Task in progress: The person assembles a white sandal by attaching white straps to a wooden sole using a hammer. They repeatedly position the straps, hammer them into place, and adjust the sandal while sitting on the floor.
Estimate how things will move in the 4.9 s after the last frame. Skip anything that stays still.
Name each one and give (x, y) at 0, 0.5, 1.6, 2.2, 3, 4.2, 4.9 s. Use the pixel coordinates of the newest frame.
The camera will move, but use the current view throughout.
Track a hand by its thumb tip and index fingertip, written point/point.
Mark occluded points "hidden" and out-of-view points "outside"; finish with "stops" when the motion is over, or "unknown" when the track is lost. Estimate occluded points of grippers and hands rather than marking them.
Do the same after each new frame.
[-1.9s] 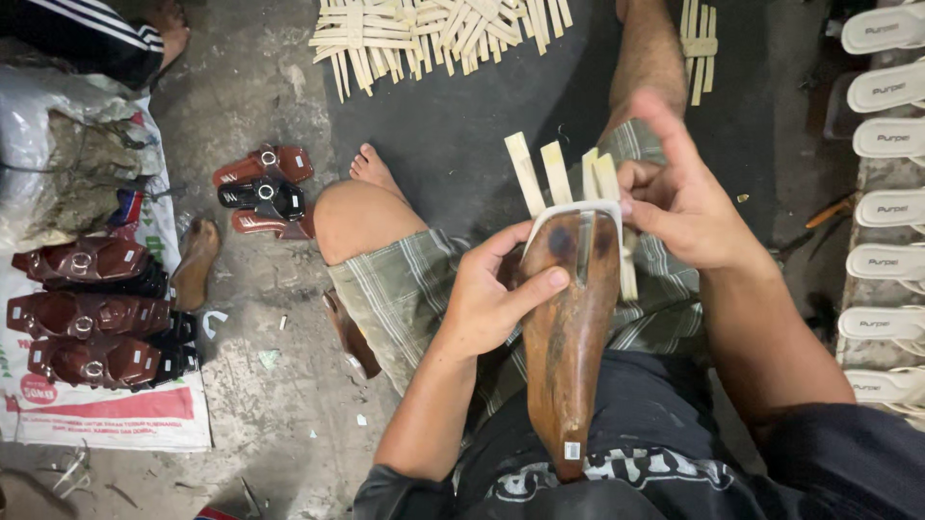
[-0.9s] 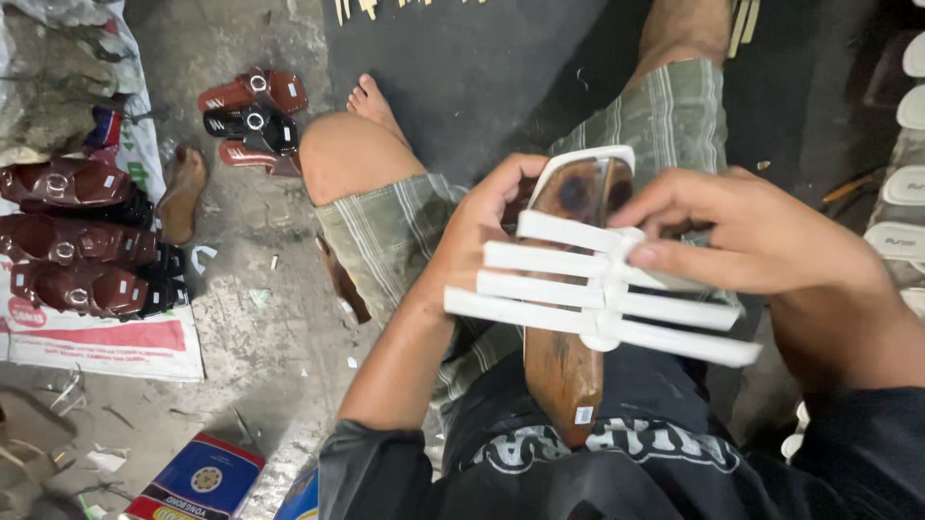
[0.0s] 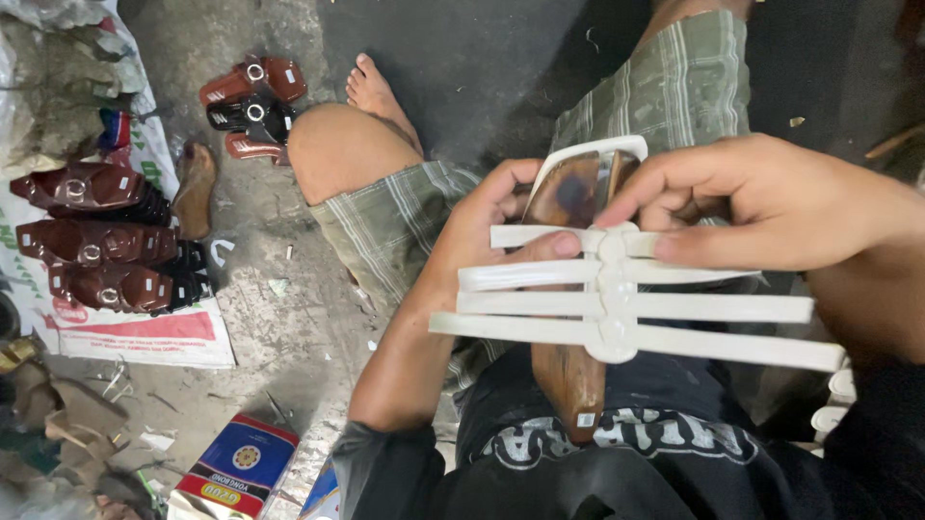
brown wooden shoe last: (575, 299) (570, 284) (578, 280) (580, 287) (600, 297) (579, 289) (567, 264)
white woven strap upper: (611, 292) (606, 277) (579, 308) (584, 312) (633, 311) (594, 291) (582, 266)
white sandal sole: (590, 147) (576, 143) (572, 159) (577, 171) (618, 170) (587, 154) (556, 131)
left hand: (578, 244)/(568, 176) (565, 238)/(556, 181) (542, 255)/(530, 198) (542, 262)/(533, 208) (554, 258)/(526, 240) (522, 255)/(532, 227) (529, 309)/(537, 249)
right hand: (647, 258)/(600, 225) (689, 230)/(683, 193) (647, 223)/(639, 205) (650, 211)/(644, 189) (687, 234)/(661, 178) (631, 205)/(598, 160) (693, 308)/(677, 288)

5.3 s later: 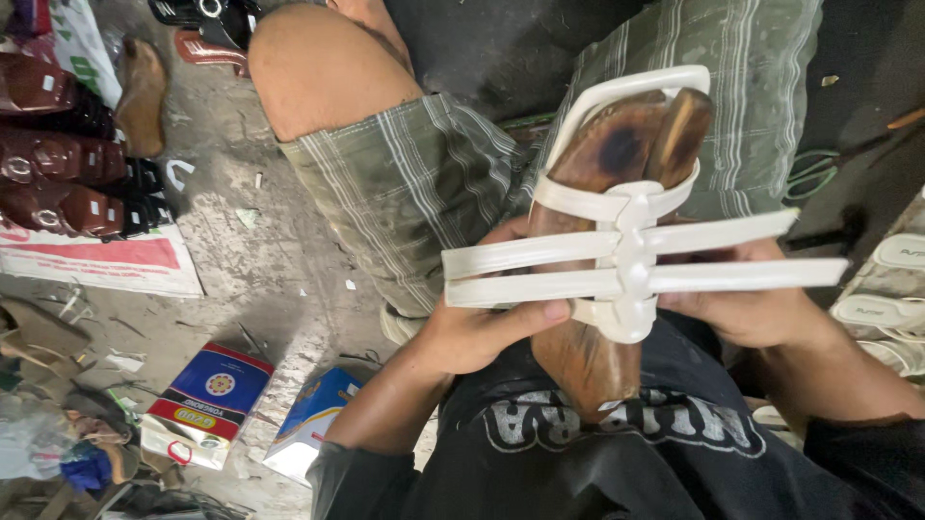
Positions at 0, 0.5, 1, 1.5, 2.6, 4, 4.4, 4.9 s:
brown wooden shoe last: (607, 253) (698, 257) (760, 294) (744, 287) (478, 307) (564, 268) (578, 273) (547, 290)
white woven strap upper: (632, 260) (728, 255) (786, 295) (742, 321) (452, 329) (592, 292) (583, 302) (529, 308)
white sandal sole: (629, 84) (657, 172) (739, 233) (706, 206) (480, 249) (565, 128) (582, 134) (571, 179)
left hand: (563, 307)/(553, 231) (542, 286)/(538, 284) (545, 332)/(543, 319) (548, 317)/(553, 279) (465, 382)/(496, 259) (595, 323)/(535, 222) (593, 332)/(544, 228) (541, 329)/(534, 200)
right hand: (664, 297)/(649, 240) (731, 293)/(717, 239) (766, 283)/(751, 239) (726, 291)/(714, 254) (594, 333)/(594, 327) (710, 258)/(715, 263) (701, 258)/(700, 250) (659, 267)/(647, 264)

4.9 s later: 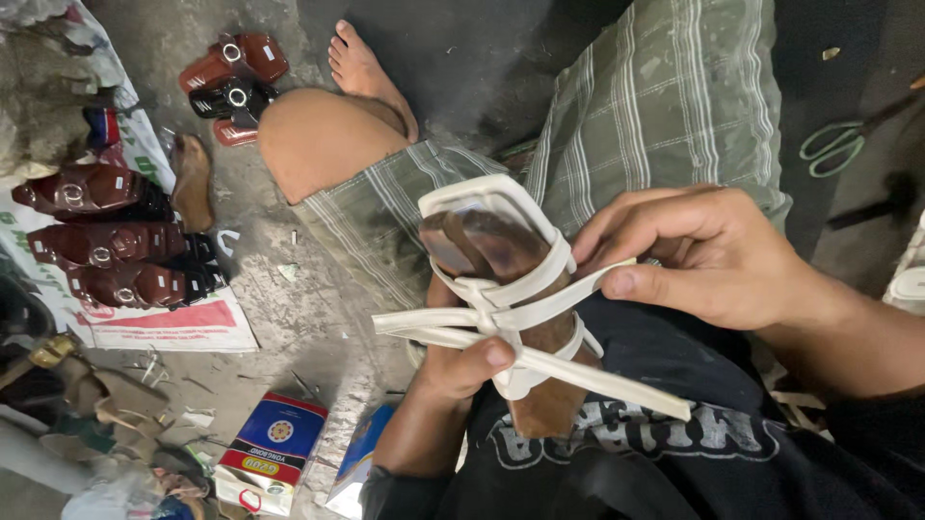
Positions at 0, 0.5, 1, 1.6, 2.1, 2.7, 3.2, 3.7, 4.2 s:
brown wooden shoe last: (513, 311) (525, 328) (592, 282) (642, 292) (634, 307) (563, 260) (509, 294) (503, 344) (622, 273)
white woven strap upper: (499, 329) (514, 354) (625, 302) (670, 298) (668, 311) (571, 284) (494, 307) (480, 371) (648, 269)
white sandal sole: (520, 209) (530, 226) (574, 152) (616, 224) (601, 241) (563, 126) (536, 234) (554, 343) (586, 193)
left hand: (504, 347)/(498, 230) (526, 375)/(520, 241) (557, 318)/(544, 245) (530, 278)/(532, 281) (556, 297)/(628, 190) (554, 330)/(522, 220) (459, 306)/(521, 249) (477, 385)/(584, 277) (548, 290)/(538, 276)
right hand: (611, 278)/(601, 277) (610, 290)/(604, 264) (644, 194)/(614, 162) (761, 186)/(703, 171) (705, 180)/(676, 169) (716, 315)/(703, 301) (599, 315)/(587, 305) (580, 362)/(511, 256) (696, 129)/(651, 139)

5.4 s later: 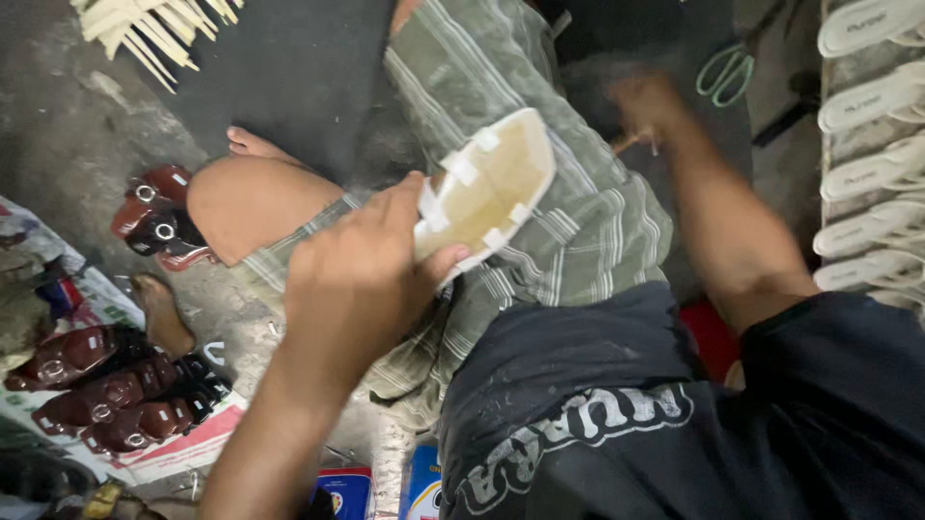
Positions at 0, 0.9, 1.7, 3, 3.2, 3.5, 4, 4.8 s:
brown wooden shoe last: hidden hidden (374, 225) hidden hidden hidden hidden (411, 195)
white woven strap upper: (470, 188) (439, 219) (425, 243) (434, 229) (438, 227) (443, 225) stops
white sandal sole: (462, 209) (426, 221) (406, 242) (421, 226) (416, 227) (424, 225) (423, 222) (427, 229)
hammer with wooden handle: (630, 140) (750, 249) (594, 255) (567, 243) (695, 277) (557, 267) (721, 341) (757, 232)
left hand: (466, 257)/(421, 175) (347, 235)/(309, 221) (338, 244)/(305, 234) (334, 224)/(308, 211) (326, 222)/(301, 208) (327, 218)/(303, 204) (332, 214)/(308, 200) (338, 236)/(310, 219)
right hand: (610, 74)/(613, 87) (675, 249)/(672, 241) (592, 320)/(552, 285) (634, 309)/(616, 260) (677, 344)/(647, 296) (600, 303)/(575, 262) (647, 361)/(615, 313) (731, 254)/(725, 198)

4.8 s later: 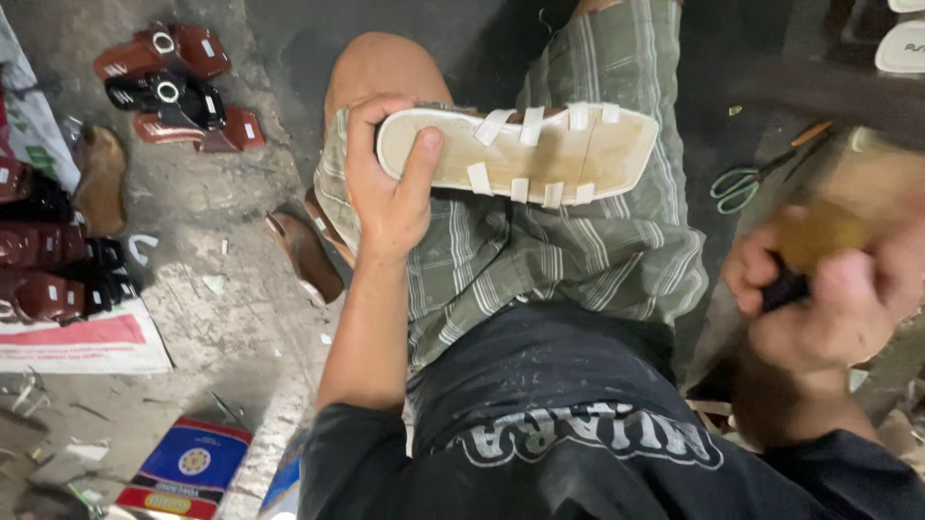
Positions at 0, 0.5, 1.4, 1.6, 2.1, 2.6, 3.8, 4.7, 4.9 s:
brown wooden shoe last: (517, 114) (459, 129) (348, 156) (336, 153) (366, 161) (437, 174) (424, 158) (525, 118) (526, 123)
white woven strap upper: (538, 152) (540, 148) (473, 120) (468, 127) (488, 128) (552, 118) (545, 164) (531, 144) (530, 147)
white sandal sole: (517, 153) (523, 145) (470, 126) (467, 130) (480, 134) (555, 170) (503, 210) (509, 162) (510, 162)
hammer with wooden handle: (831, 231) (752, 183) (707, 172) stops
flat grey metal strip: hidden hidden (630, 24) (631, 30) (670, 48) (764, 165) (863, 171) (528, 175) (528, 176)
left hand: (432, 126)/(406, 103) (433, 126)/(407, 101) (359, 83)/(348, 71) (353, 78)/(349, 65) (359, 114)/(357, 90) (648, 198)/(641, 121) (710, 229)/(769, 136) (468, 171)/(400, 126) (473, 168)/(401, 126)
right hand: (795, 251)/(806, 200) (701, 228)/(686, 206) (650, 134)/(652, 147) (640, 64)/(652, 62) (654, 74)/(666, 75) (753, 232)/(732, 197) (852, 225)/(853, 233) (554, 186)/(571, 176) (556, 185)/(563, 172)

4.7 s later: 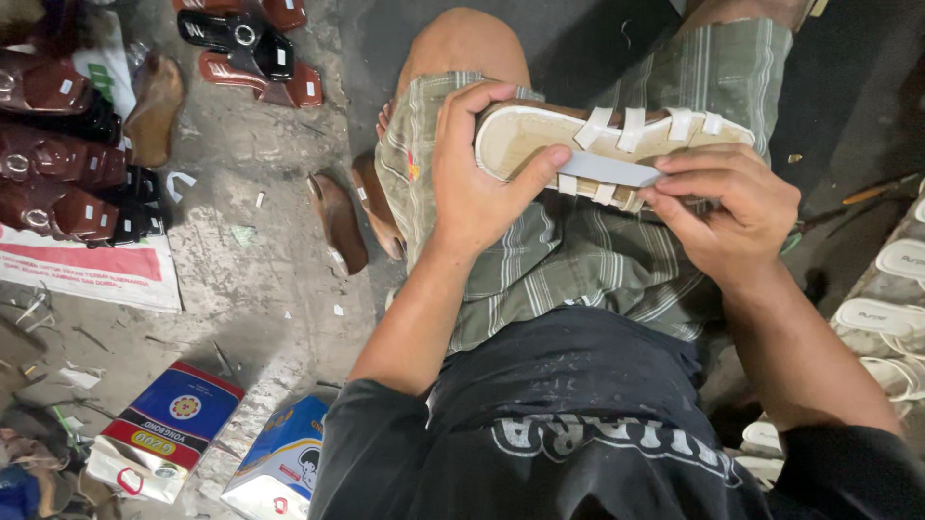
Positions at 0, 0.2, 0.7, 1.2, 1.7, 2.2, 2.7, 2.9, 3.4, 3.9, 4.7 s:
brown wooden shoe last: (600, 116) (599, 120) (585, 114) (575, 143) (564, 175) (611, 241) (558, 246) (558, 246) (567, 258) (560, 262) (580, 239)
white woven strap upper: (636, 137) (633, 141) (621, 129) (691, 128) (660, 213) (375, 142) (596, 162) (719, 37) hidden hidden hidden
white sandal sole: (607, 152) (607, 152) (597, 144) (626, 119) (601, 144) (398, 138) (587, 102) (731, 12) outside hidden hidden
hammer with wooden handle: (760, 208) (760, 208) (760, 208) (760, 208) (760, 208) (760, 208) (760, 208) (760, 208) (760, 208) (760, 208) (839, 190)
flat grey metal strip: (610, 170) (610, 171) (604, 160) (671, 138) hidden hidden hidden hidden hidden hidden hidden
left hand: (560, 152)/(504, 91) (565, 151)/(505, 92) (551, 135)/(500, 84) (644, 196)/(695, 73) (575, 291)/(652, 64) (190, 159)/(291, 49) outside (604, 29)/(648, 20) (635, 173)/(629, 141) (657, 160)/(648, 145) (726, 262)/(745, 156)
right hand: (640, 187)/(663, 180) (642, 186)/(656, 173) (628, 193)/(609, 170) (742, 176)/(745, 151) (667, 267)/(733, 216) (655, 300)/(646, 256) (648, 241)/(632, 212) (698, 190)/(682, 162) outside unknown

